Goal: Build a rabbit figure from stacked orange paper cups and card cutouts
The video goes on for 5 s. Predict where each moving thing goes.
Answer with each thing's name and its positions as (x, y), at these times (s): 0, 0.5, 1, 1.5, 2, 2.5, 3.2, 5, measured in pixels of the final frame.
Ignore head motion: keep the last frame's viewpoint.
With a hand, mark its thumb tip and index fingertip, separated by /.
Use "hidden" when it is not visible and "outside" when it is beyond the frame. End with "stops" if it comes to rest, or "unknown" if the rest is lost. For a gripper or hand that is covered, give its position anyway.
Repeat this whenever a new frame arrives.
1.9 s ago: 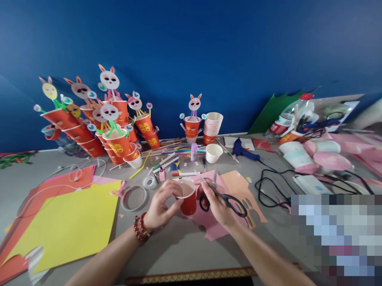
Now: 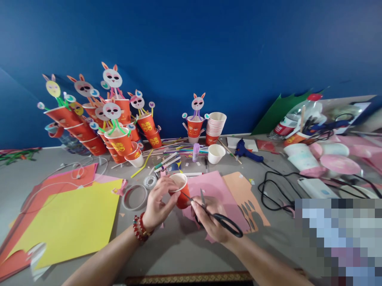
orange paper cup: (181, 191) (181, 190) (180, 185) (179, 185) (174, 183) (173, 182) (186, 178) (184, 183)
black-handled scissors: (207, 212) (208, 212) (209, 204) (209, 214) (206, 203) (207, 202) (215, 205) (214, 205)
left hand: (179, 192)/(181, 193) (181, 193)/(182, 191) (180, 191)/(183, 191) (179, 191)/(181, 190) (177, 191)/(182, 192) (176, 194)/(185, 192) (162, 189)/(167, 176) (174, 188)/(174, 193)
right hand: (194, 201)/(199, 220) (194, 199)/(199, 215) (197, 196)/(189, 205) (193, 202)/(186, 206) (195, 194)/(184, 199) (195, 192)/(185, 191) (201, 191)/(193, 194) (200, 193)/(188, 196)

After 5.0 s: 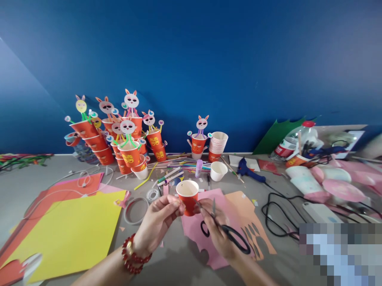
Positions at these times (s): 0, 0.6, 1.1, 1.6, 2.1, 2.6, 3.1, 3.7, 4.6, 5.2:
orange paper cup: (188, 198) (188, 198) (188, 200) (179, 206) (177, 204) (177, 206) (180, 211) (179, 215) (178, 218) (182, 212)
black-handled scissors: (216, 223) (217, 223) (218, 223) (214, 228) (213, 225) (212, 222) (208, 219) (210, 221) (209, 228) (209, 216)
left hand: (178, 201)/(178, 207) (174, 194)/(181, 201) (172, 194)/(168, 195) (183, 211)/(180, 189) (185, 217)/(177, 188) (186, 224)/(171, 192) (185, 234)/(175, 197) (182, 206)/(183, 191) (184, 202)/(186, 200) (188, 216)/(183, 192)

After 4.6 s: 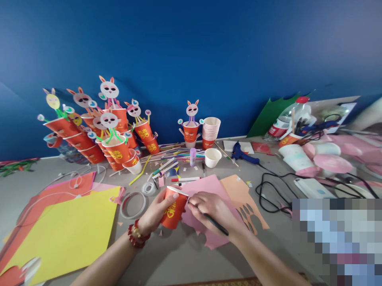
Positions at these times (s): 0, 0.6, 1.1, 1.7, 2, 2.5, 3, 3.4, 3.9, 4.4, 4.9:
orange paper cup: (174, 208) (176, 203) (175, 210) (176, 204) (176, 202) (178, 200) (178, 196) (173, 192) (167, 197) (170, 195) (173, 196)
black-handled scissors: (204, 214) (203, 203) (203, 216) (203, 203) (203, 202) (203, 205) (201, 210) (199, 214) stops
left hand: (178, 193)/(181, 190) (182, 206)/(177, 182) (177, 192)/(185, 193) (181, 207)/(177, 182) (181, 206)/(175, 182) (183, 215)/(176, 188) (164, 183)/(177, 178) (176, 197)/(169, 175) (175, 206)/(162, 180) (176, 201)/(168, 181) (179, 200)/(174, 181)
right hand: (192, 203)/(191, 212) (194, 195)/(189, 212) (190, 203)/(192, 212) (194, 196)/(189, 214) stops

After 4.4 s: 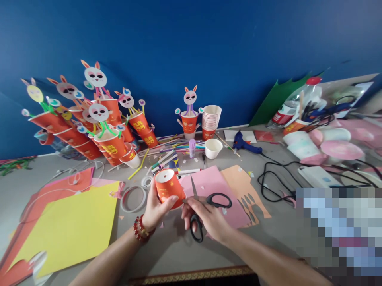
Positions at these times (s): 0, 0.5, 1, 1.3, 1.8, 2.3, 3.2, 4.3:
orange paper cup: (169, 189) (172, 190) (178, 198) (172, 188) (170, 188) (179, 201) (170, 189) (181, 204)
black-handled scissors: (199, 205) (198, 207) (202, 225) (204, 211) (199, 202) (202, 228) (205, 211) (204, 231)
left hand: (175, 195)/(166, 175) (178, 194)/(173, 175) (181, 200)/(186, 185) (174, 189)/(175, 175) (176, 197)/(165, 172) (185, 203)/(185, 186) (168, 181)/(177, 173) (185, 198)/(189, 190)
right hand: (188, 196)/(184, 215) (186, 202)/(187, 221) (184, 218)/(189, 228) (188, 207)/(195, 224) (188, 195)/(186, 214) (185, 220)/(190, 231) (190, 206)/(196, 226) (189, 220)/(199, 233)

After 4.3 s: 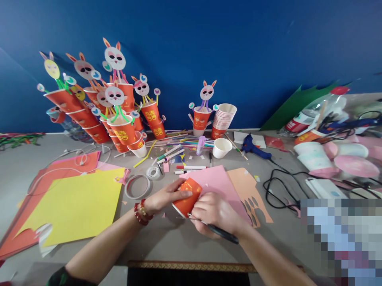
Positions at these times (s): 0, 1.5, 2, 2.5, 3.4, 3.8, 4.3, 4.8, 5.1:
orange paper cup: (187, 198) (183, 180) (186, 184) (200, 213) (185, 201) (179, 192) (173, 189) (173, 192) (174, 193)
black-handled scissors: (209, 226) (214, 185) (217, 186) (213, 182) (194, 174) (213, 170) (216, 188) (217, 182) (218, 180)
left hand: (192, 192)/(196, 185) (187, 196)/(182, 170) (186, 199)/(184, 171) (190, 238)/(208, 200) (178, 235)/(192, 188) (178, 214)/(182, 176) (178, 204)/(171, 176) (178, 214)/(171, 179) (172, 212)/(170, 176)
right hand: (194, 214)/(203, 228) (209, 174)/(196, 180) (210, 177)/(202, 176) (210, 198)/(198, 185) (201, 192)/(192, 182) (207, 187)/(204, 184) (228, 192)/(230, 190) (231, 180)/(236, 184) (232, 177)/(239, 181)

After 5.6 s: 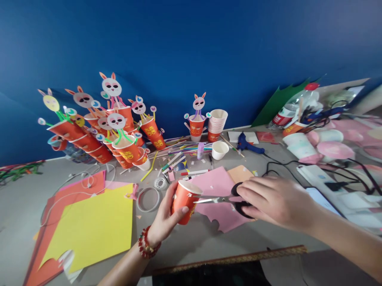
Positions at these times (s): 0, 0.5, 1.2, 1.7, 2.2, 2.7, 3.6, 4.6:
black-handled scissors: (224, 199) (216, 201) (216, 192) (215, 194) (215, 196) (215, 196) (211, 196) (215, 193)
left hand: (185, 205)/(179, 181) (189, 206)/(177, 182) (186, 203)/(169, 178) (188, 208)/(171, 181) (187, 209)/(172, 183) (188, 209)/(174, 183) (189, 213)/(172, 185) (192, 216)/(176, 185)
right hand: (240, 200)/(241, 197) (227, 203)/(228, 202) (227, 194)/(229, 193) (224, 195)/(225, 195) (222, 197)/(226, 197) (222, 196)/(225, 199) (217, 196)/(220, 198) (214, 203)/(221, 196)

